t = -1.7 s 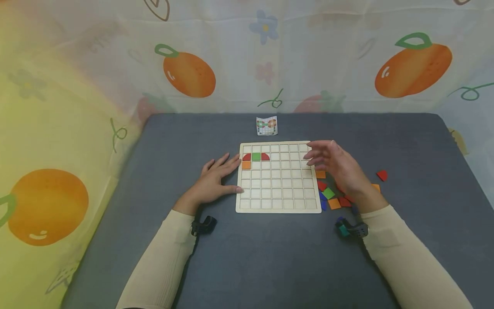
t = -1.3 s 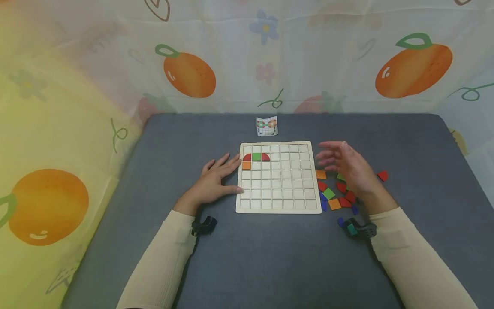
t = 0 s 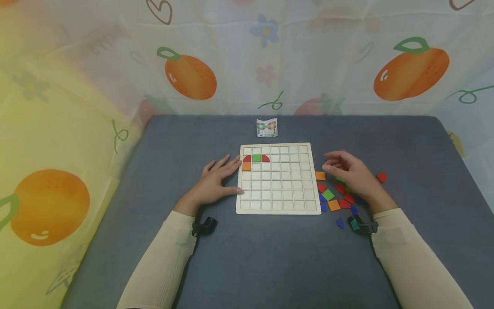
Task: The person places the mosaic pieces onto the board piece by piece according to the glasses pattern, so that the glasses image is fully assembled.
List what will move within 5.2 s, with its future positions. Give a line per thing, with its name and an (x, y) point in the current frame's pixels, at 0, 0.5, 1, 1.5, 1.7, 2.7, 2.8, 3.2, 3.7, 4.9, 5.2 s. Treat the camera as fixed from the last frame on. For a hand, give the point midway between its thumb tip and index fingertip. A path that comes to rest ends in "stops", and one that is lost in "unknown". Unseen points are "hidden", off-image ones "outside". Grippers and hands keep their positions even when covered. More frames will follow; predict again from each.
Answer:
orange square tile: (320, 175) (320, 175) (320, 173) (322, 172) (321, 172) (314, 167) (311, 168) (304, 166) (293, 162) (269, 166) (267, 165)
right hand: (319, 161) (314, 171) (316, 171) (316, 171) (316, 171) (309, 166) (307, 167) (299, 167) (290, 164) (265, 166) (263, 165)

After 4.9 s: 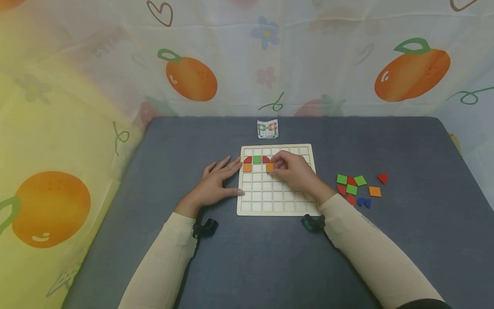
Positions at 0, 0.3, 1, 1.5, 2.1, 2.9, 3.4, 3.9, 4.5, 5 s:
right hand: (265, 167) (263, 166) (263, 166) (264, 167) (261, 168) (261, 167) (272, 158) (292, 150) (322, 149) (344, 151)

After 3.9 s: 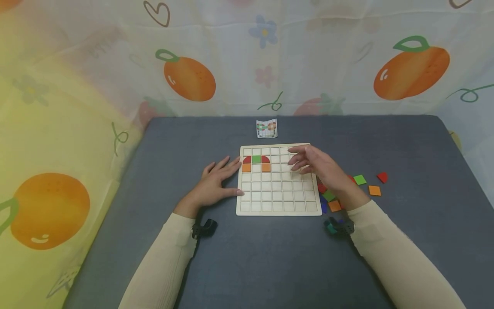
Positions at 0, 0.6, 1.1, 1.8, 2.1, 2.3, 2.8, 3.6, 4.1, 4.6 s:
green square tile: (341, 178) (341, 178) (341, 178) (341, 178) (341, 178) (341, 177) (342, 175) (334, 166) (316, 168) (293, 167)
right hand: (291, 150) (321, 149) (343, 151) (342, 162) (335, 172) (333, 176) (334, 174) (326, 167) (309, 169) (290, 168)

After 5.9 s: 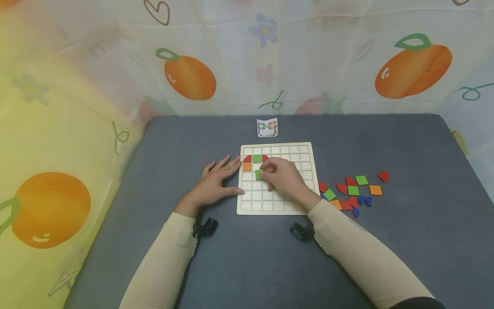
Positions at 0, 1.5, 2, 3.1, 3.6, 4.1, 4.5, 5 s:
right hand: (255, 173) (255, 162) (277, 153) (333, 152) (338, 164) (332, 182) (333, 187) (331, 183)

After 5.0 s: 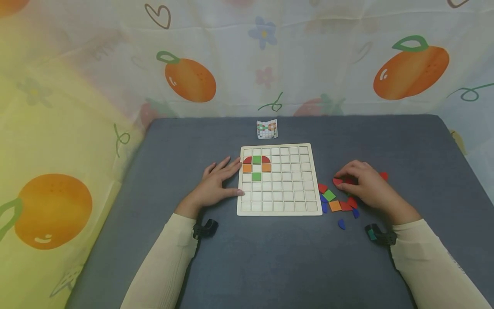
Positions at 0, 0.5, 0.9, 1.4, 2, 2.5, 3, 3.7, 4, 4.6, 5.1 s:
red quarter-circle tile: (337, 181) (335, 179) (334, 170) (313, 171) (282, 170) (261, 175) (249, 174) stops
right hand: (331, 183) (329, 181) (326, 171) (309, 173) (279, 173) (257, 176) (244, 174) (242, 175) (242, 175) (243, 170) (258, 160)

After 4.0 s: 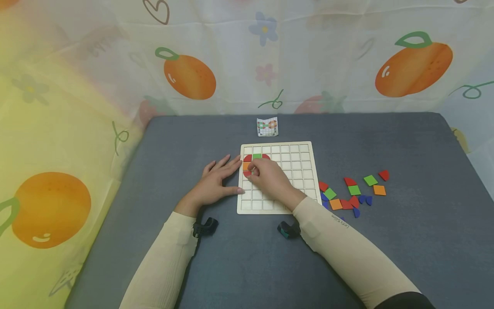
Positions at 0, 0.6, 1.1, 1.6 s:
right hand: (243, 173) (244, 168) (258, 159) (285, 154)

